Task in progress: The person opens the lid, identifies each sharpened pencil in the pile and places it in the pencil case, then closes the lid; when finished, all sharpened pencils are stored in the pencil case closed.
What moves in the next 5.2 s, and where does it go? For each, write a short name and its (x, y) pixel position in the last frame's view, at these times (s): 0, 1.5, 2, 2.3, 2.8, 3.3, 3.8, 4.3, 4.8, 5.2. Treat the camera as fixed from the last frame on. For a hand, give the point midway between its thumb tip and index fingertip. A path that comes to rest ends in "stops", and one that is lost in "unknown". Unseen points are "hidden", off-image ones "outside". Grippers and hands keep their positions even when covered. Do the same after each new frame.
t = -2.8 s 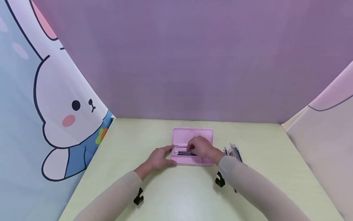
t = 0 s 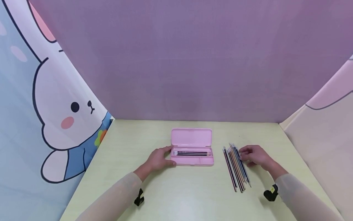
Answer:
dark blue striped pencil: (242, 166) (245, 159) (224, 143) (205, 140) (193, 143) (191, 147) (191, 149) stops
right hand: (239, 155) (239, 149) (216, 137) (197, 136) (185, 140) (183, 148) (183, 149) (184, 149) (202, 144) (225, 143)

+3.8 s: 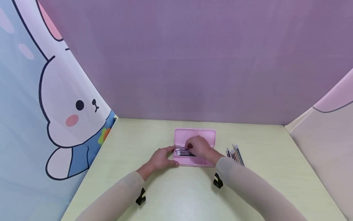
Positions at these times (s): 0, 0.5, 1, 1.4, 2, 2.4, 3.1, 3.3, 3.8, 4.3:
black pencil: (244, 165) (244, 165) (244, 165) (244, 165) (244, 165) (244, 165) (245, 164) (246, 164) (247, 160) (229, 148)
right hand: (186, 150) (187, 150) (205, 146) (229, 146) (241, 153) (240, 155) (241, 156) (241, 156) (242, 151) (221, 143)

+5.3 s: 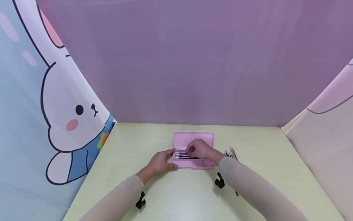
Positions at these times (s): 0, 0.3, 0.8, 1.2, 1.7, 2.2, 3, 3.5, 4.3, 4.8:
light teal pencil: (240, 169) (240, 169) (240, 169) (240, 169) (240, 169) (240, 169) (242, 168) (243, 167) (225, 148) (198, 149)
right hand: (188, 155) (188, 156) (193, 152) (210, 145) (232, 148) (237, 155) (237, 159) (238, 159) (217, 142) (192, 148)

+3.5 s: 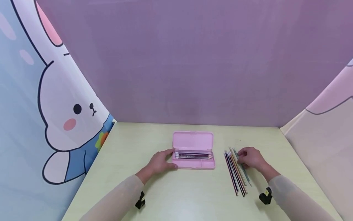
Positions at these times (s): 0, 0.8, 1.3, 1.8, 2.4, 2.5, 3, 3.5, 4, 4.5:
light teal pencil: (242, 167) (224, 148) (197, 149) (193, 155) stops
left hand: (175, 157) (175, 157) (175, 157) (174, 158) (175, 159) (175, 157) (169, 141) (168, 143) (172, 143) (173, 145)
right hand: (237, 159) (216, 143) (191, 148) (186, 154) (189, 156) (191, 154) (212, 142) (214, 144) (213, 144) (211, 147)

